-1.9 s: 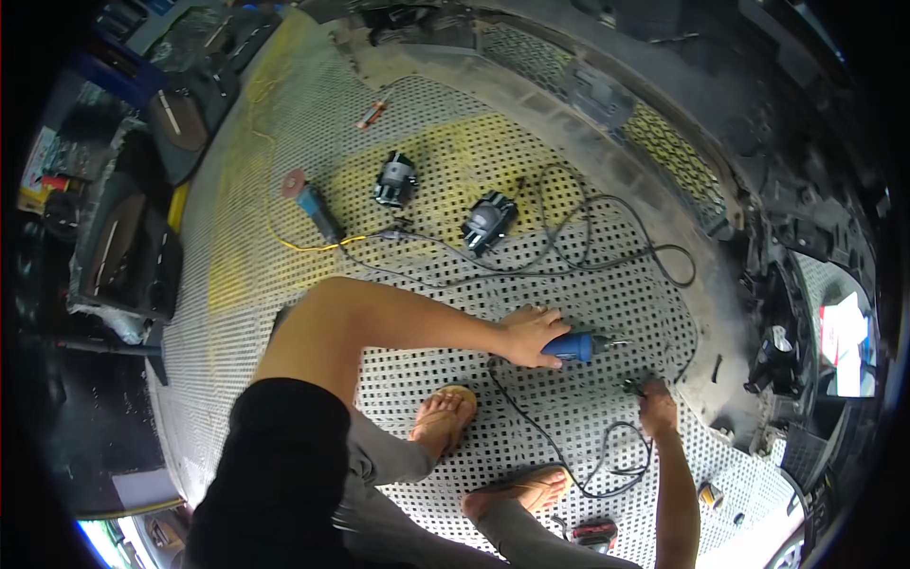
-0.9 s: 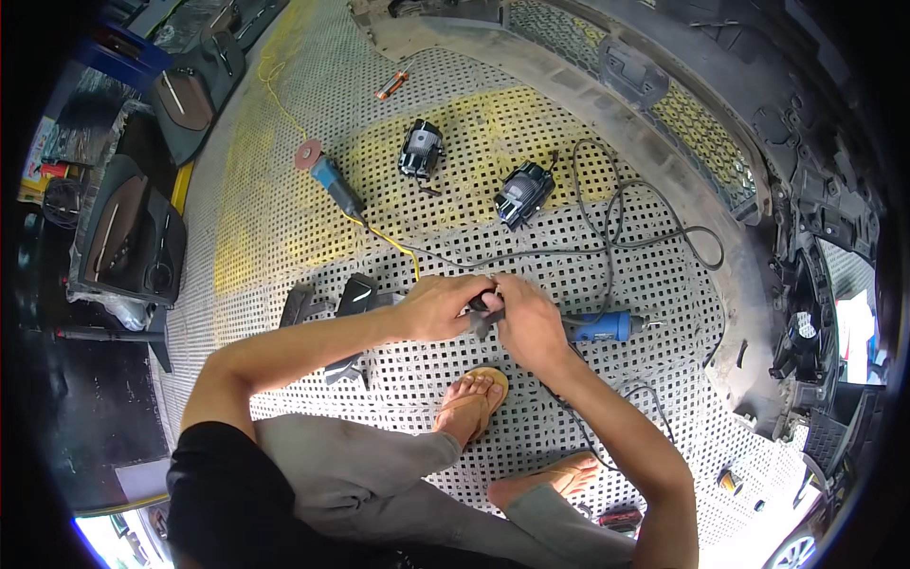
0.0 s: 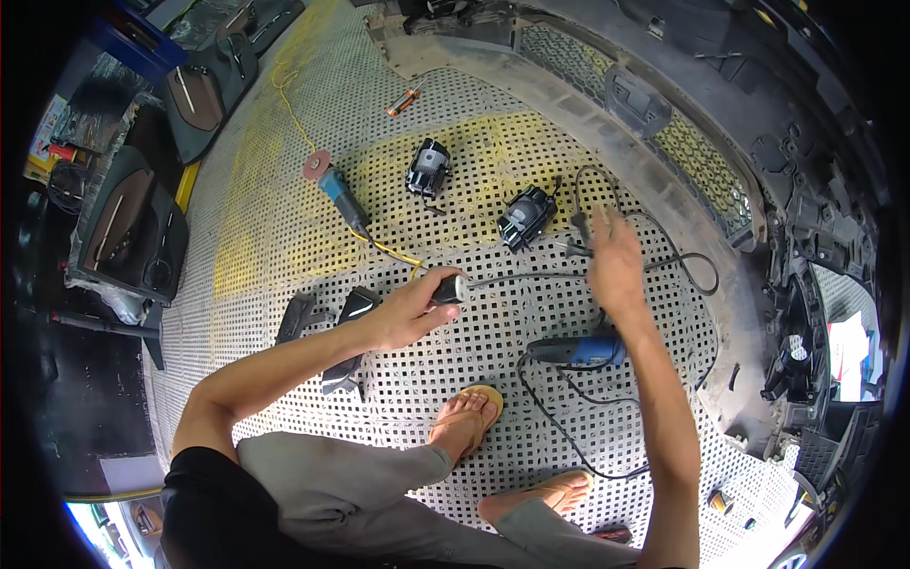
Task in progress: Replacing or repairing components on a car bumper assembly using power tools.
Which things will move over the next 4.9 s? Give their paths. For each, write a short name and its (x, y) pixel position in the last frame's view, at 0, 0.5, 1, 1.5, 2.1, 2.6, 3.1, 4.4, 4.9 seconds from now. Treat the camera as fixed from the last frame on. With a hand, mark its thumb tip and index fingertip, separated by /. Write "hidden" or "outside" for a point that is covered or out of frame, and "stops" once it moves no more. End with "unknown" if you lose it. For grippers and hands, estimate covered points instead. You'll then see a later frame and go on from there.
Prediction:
blue corded die grinder: (586, 350) (586, 350) (586, 350) (586, 350) (595, 350) (705, 400) (738, 393) (753, 392) (753, 387)
black extension socket with yellow cord: (448, 290) (458, 303) (461, 326) (463, 335) hidden hidden hidden hidden hidden
angle grinder's black power plug: (576, 250) (543, 237) (543, 237) (543, 237) (543, 237) hidden hidden hidden hidden
die grinder's black power plug: (580, 225) (502, 310) (472, 331) (465, 345) hidden hidden hidden hidden hidden
left hand: (460, 312)/(455, 284) (464, 328)/(470, 290) (445, 351)/(456, 311) (435, 349)/(454, 321) (519, 356)/(541, 316) (663, 436)/(670, 420) (673, 431)/(686, 399) (732, 410)/(710, 407) (730, 405)/(711, 406)
right hand: (607, 242)/(605, 215) (499, 314)/(503, 320) (476, 337)/(492, 347) (461, 346)/(464, 354) (573, 338)/(585, 354) (761, 385)/(723, 368) (748, 363)/(744, 381) (759, 372)/(740, 375) (756, 368)/(740, 372)

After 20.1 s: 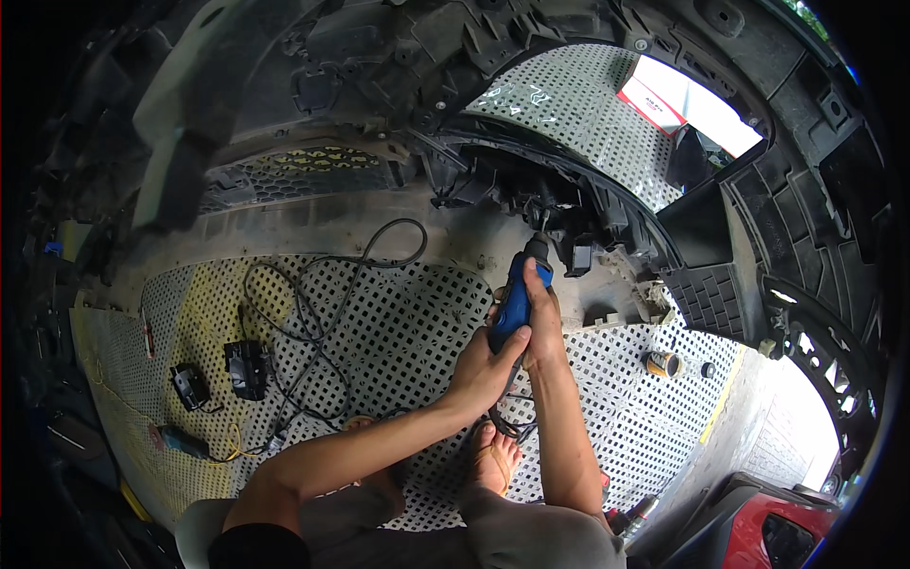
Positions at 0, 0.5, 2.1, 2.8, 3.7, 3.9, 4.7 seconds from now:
blue corded die grinder: (518, 297) (523, 322) (509, 310) (548, 319) (560, 313) stops
left hand: (526, 329)/(513, 340) (500, 234)/(500, 185) (502, 143)/(515, 133) stops
right hand: (532, 261)/(517, 279) (540, 272)/(521, 286) (534, 256)/(510, 276) (544, 272)/(539, 285) (544, 267)/(544, 281) stops

